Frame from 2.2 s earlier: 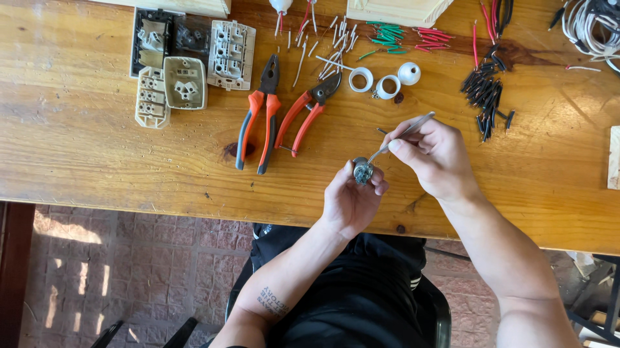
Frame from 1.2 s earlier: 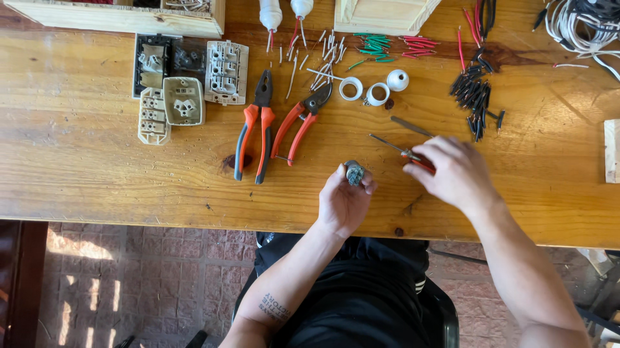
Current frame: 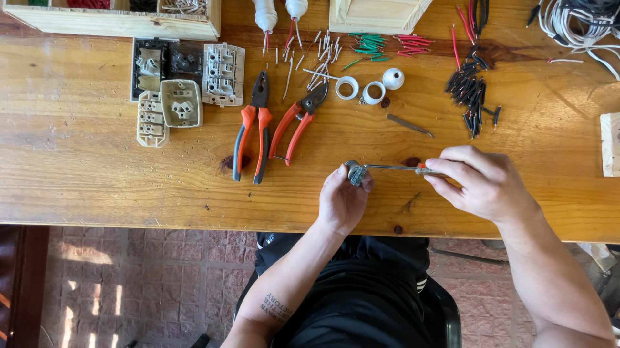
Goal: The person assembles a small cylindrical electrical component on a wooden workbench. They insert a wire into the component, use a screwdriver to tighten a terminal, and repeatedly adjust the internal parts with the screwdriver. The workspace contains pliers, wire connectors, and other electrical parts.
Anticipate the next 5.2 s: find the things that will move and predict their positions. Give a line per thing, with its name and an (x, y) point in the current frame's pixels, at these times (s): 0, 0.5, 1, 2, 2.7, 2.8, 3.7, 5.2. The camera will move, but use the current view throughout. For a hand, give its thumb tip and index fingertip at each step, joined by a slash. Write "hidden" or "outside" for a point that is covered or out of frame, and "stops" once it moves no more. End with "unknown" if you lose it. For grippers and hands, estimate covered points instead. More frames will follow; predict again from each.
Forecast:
metal tweezers: (410, 126) (410, 126) (411, 121) (388, 170) (387, 162) (393, 162) (378, 171) (372, 170)
orange-handled screwdriver: (417, 169) (399, 149) (359, 141) stops
right hand: (428, 174)/(431, 163) (401, 159)/(405, 152) (422, 130)/(420, 124) (371, 171)/(368, 171) (371, 167)/(372, 165) (376, 166)/(377, 165) (366, 171)/(362, 172) (362, 172)/(361, 172)

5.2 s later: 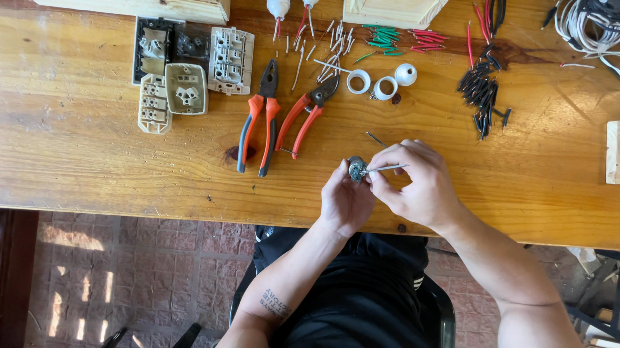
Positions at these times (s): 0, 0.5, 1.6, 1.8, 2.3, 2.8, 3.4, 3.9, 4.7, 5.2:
small metal lamp socket core: (356, 169) (358, 170) (357, 171) (358, 170) (354, 167) (321, 154) (327, 157) (334, 160) (330, 154) (338, 154)
metal tweezers: (386, 168) (391, 171) (388, 138) (383, 130) (378, 124) (375, 108) stops
tiny metal screw: hidden hidden hidden hidden (355, 148) (355, 148) (344, 154) (334, 159) (329, 149) (337, 147)
left hand: (342, 161)/(359, 167) (344, 161)/(360, 168) (343, 161)/(358, 166) (344, 162)/(360, 167) (339, 157)/(355, 161) (305, 147)/(325, 150) (312, 151)/(333, 154) (322, 152)/(339, 157) (318, 148)/(334, 149) (325, 147)/(341, 149)
right hand: (373, 169)/(373, 169) (376, 166)/(376, 169) (376, 156)/(374, 151) (374, 148)/(369, 144) (368, 141)/(367, 136) (385, 119)/(385, 108) (348, 150)/(346, 148) (337, 152)/(336, 158) (331, 147)/(332, 146) (344, 143)/(342, 141)

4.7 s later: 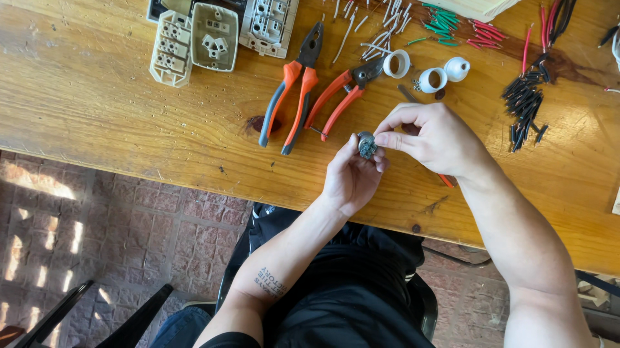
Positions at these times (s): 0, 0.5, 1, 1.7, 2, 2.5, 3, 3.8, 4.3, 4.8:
small metal lamp socket core: (366, 145) (375, 147) (382, 149) (382, 150) (382, 152) (382, 151) (383, 152) (377, 148) (384, 151) (386, 153)
orange-handled screwdriver: (443, 178) (435, 166) (429, 158) (458, 160) (456, 159) (456, 158) (457, 159) (421, 138) (397, 115) (397, 115)
left hand: (354, 136)/(371, 140) (362, 136)/(380, 142) (371, 139)/(383, 148) (371, 142)/(380, 151) (371, 142)/(381, 151) (370, 142)/(381, 151) (371, 142)/(380, 155) (363, 140)/(381, 146) (362, 140)/(380, 147) (361, 142)/(384, 155)
right hand: (374, 138)/(375, 137) (391, 137)/(389, 134) (430, 174)/(442, 161) (473, 165)/(472, 151) (471, 165)/(470, 149) (474, 163)/(473, 150) (475, 162)/(475, 150) (432, 149)/(437, 136) (392, 163)/(404, 140) (398, 170)/(410, 140)

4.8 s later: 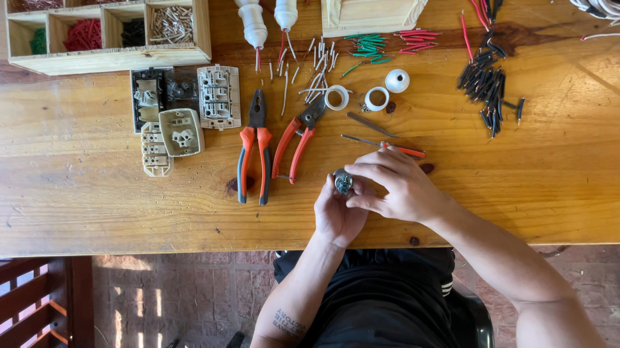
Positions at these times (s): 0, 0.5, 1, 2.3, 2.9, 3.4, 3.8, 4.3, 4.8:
small metal lamp socket core: (343, 182) (336, 158) (333, 140) (337, 172) (343, 178) (350, 184) (348, 183) (343, 181) (343, 180)
tiny metal screw: hidden hidden hidden (366, 156) (356, 181) (351, 190) (351, 184) (345, 178) (344, 176)
left hand: (327, 175)/(351, 180) (325, 152)/(333, 155) (326, 133)/(335, 138) (324, 164)/(343, 171) (329, 172)/(346, 176) (337, 176)/(350, 180) (336, 175)/(349, 180) (331, 176)/(346, 180) (331, 173)/(346, 176)
right hand: (347, 198)/(347, 170) (369, 144)/(357, 142) (359, 144)/(351, 140) (369, 154)/(369, 149) (357, 175)/(357, 175) (349, 188)/(353, 186) (351, 183)/(352, 178) (346, 179)/(347, 176) (346, 176)/(345, 172)

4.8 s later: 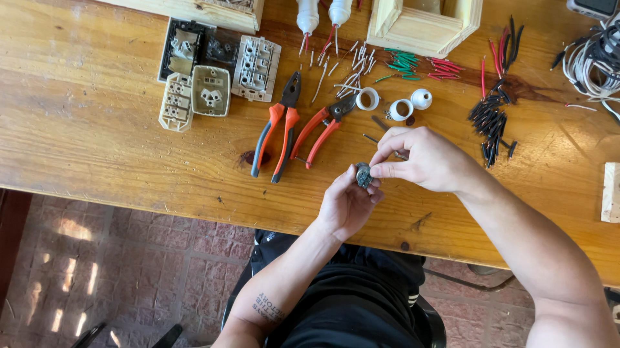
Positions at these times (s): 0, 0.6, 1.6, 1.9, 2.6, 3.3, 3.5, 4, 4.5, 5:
orange-handled screwdriver: (372, 140) (372, 140) (416, 168) (417, 175) (415, 175) (416, 176) (418, 176) (417, 179) (424, 183) (424, 187)
left hand: (353, 166)/(367, 171) (347, 164)/(363, 169) (342, 164)/(356, 167) (343, 165)/(356, 169) (346, 166)/(357, 172) (346, 167)/(354, 175) (347, 168)/(355, 174) (350, 172)/(359, 175) (356, 173)/(364, 180) (363, 173)/(367, 188)
right hand: (371, 170)/(370, 166) (366, 167)/(366, 163) (426, 177)/(429, 166) (427, 180)/(432, 170) (430, 180)/(434, 172) (434, 178)/(434, 172) (434, 179)/(434, 173) (438, 180)/(436, 178) (441, 193)/(442, 180) (435, 202)/(440, 180)

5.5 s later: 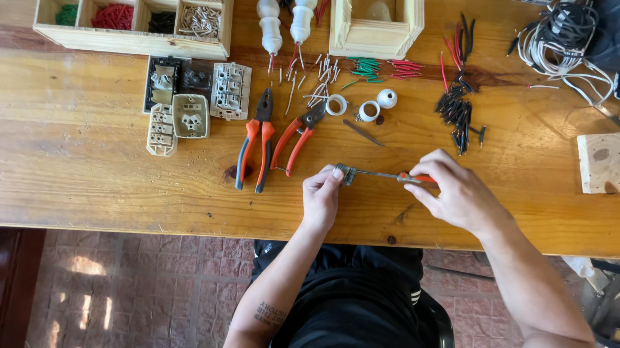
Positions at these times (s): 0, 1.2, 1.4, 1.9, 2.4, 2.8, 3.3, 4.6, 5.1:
left hand: (341, 171)/(347, 180) (340, 167)/(348, 172) (339, 165)/(346, 167) (338, 163)/(345, 165) (345, 165)/(349, 167) stops
right hand: (407, 185)/(413, 168) (405, 181)/(404, 173) (401, 185)/(405, 173) (394, 190)/(400, 175) (400, 185)/(401, 172) (396, 180)/(397, 170) (398, 183)/(402, 171) (400, 176)/(401, 168) (398, 182)/(401, 166)

